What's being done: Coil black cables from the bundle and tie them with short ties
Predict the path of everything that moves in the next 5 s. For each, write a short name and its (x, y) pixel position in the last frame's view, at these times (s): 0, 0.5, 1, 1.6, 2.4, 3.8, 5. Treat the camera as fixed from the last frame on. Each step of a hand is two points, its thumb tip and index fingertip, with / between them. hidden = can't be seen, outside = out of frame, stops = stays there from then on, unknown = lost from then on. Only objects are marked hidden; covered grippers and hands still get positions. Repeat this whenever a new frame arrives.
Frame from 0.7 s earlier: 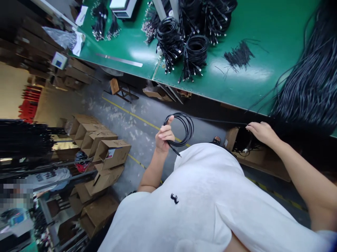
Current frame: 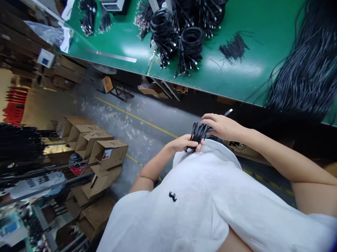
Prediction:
black cable: (199, 132) (196, 140) (189, 130) (183, 127) (188, 82) (198, 76) (194, 74)
short black tie: hidden hidden hidden hidden hidden (232, 56) (235, 71)
left hand: (199, 144)/(204, 144) (192, 142)/(198, 147) (174, 122)/(174, 131) (175, 118)/(174, 128) (186, 67)/(186, 82) (201, 74)/(199, 85) (194, 73)/(198, 81)
right hand: (205, 130)/(200, 124) (199, 135)/(196, 135) (203, 128)/(196, 127) (185, 121)/(187, 118) (190, 81)/(191, 86) (234, 56)/(234, 58) (235, 75)/(234, 75)

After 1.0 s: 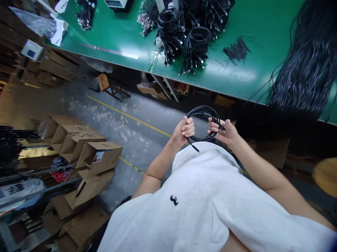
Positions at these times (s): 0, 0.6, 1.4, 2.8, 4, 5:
black cable: (203, 123) (194, 121) (200, 75) (207, 72) (207, 68) (217, 79)
short black tie: hidden hidden hidden (234, 59) (241, 71) (215, 83)
left hand: (187, 115)/(188, 124) (187, 112)/(186, 121) (202, 58)/(199, 75) (211, 70)/(208, 81) (208, 66)/(211, 75) (215, 77)/(212, 85)
right hand: (219, 120)/(209, 121) (195, 116)/(195, 113) (201, 76)/(200, 82) (236, 59)/(236, 61) (241, 75)/(239, 74) (212, 80)/(211, 84)

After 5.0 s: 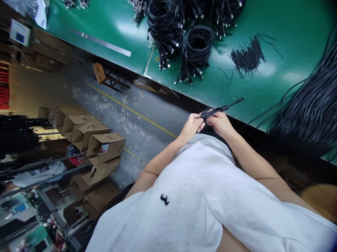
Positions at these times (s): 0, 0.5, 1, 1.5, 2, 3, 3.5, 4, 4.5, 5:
black cable: (207, 115) (196, 116) (187, 137) (184, 139) (187, 129) (194, 115) (197, 111) (205, 103) (225, 85) (235, 40)
short black tie: (206, 118) (195, 119) hidden hidden hidden hidden hidden hidden hidden hidden
left hand: (204, 117)/(202, 120) (194, 119)/(198, 118) (194, 129)/(194, 132) (191, 133)/(189, 135) (187, 127)/(195, 116) (191, 104)/(190, 101) (195, 110)/(196, 109) (202, 103)/(201, 105) (207, 78)/(212, 85) (214, 7)/(224, 26)
right hand: (203, 115)/(202, 116) (197, 121)/(196, 123) (193, 133)/(191, 131) (191, 133)/(195, 132) (190, 120)/(192, 119) (195, 101)/(197, 102) (195, 109)/(195, 110) (200, 102)/(202, 111) (246, 73)/(231, 77) (245, 45)/(237, 50)

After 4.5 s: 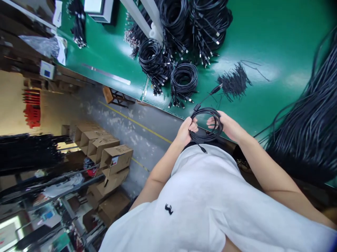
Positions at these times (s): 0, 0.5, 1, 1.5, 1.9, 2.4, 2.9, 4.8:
black cable: (205, 125) (206, 92) (186, 75) (181, 77) (184, 77) stops
black cable: hidden hidden hidden hidden hidden (241, 158) (271, 242) (239, 172)
left hand: (191, 116)/(196, 122) (186, 68)/(198, 77) (177, 81)/(176, 71) (178, 88)/(182, 84) (177, 84)/(178, 78) (224, 162)/(230, 154) (257, 237)/(253, 237) (248, 175)/(250, 177)
right hand: (222, 116)/(213, 112) (216, 95)/(211, 97) (191, 89)/(185, 81) (179, 86)/(184, 74) (218, 142)/(215, 141) (237, 162)/(236, 170) outside unknown

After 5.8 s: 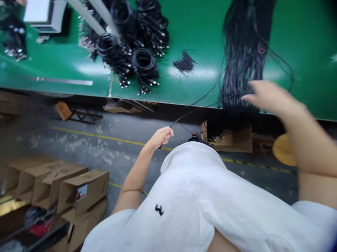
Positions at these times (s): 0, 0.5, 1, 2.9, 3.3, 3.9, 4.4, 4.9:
black cable: (176, 122) (148, 128) (180, 144) (151, 135) (152, 135) (165, 142) (147, 137) (183, 141)
left hand: (174, 128)/(174, 135) (139, 131)/(146, 131) (175, 139)/(180, 142) (150, 129)/(153, 135) (150, 125)/(154, 129) (157, 135)/(159, 145) (132, 129)/(138, 127) (180, 139)/(183, 143)

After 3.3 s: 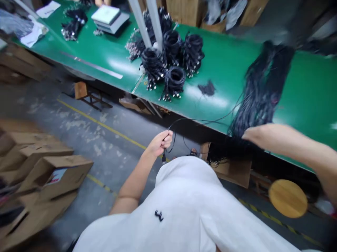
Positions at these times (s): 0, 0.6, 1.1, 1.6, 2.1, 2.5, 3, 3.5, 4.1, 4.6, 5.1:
black cable: (170, 140) (179, 151) (163, 140) (197, 155) (169, 144) (191, 152) (173, 140) (197, 155) (170, 143) (193, 161) (167, 144)
left hand: (172, 131)/(173, 136) (174, 142)/(173, 152) (154, 129)/(159, 129) (197, 152)/(196, 157) (159, 134)/(164, 134) (197, 155)/(195, 158) (168, 134)/(168, 139) (198, 156)/(198, 159) (178, 142)/(177, 143) (189, 164)/(192, 165) (168, 138)/(169, 138)
right hand: (234, 146)/(242, 152) (228, 106)/(222, 113) (211, 154)/(211, 159) (198, 142)/(197, 144) (220, 155)/(220, 157) (195, 158)/(197, 158) (217, 163)/(218, 166) (200, 151)/(204, 153) (205, 168)/(208, 168) (207, 148)/(209, 151) (210, 157)/(211, 160)

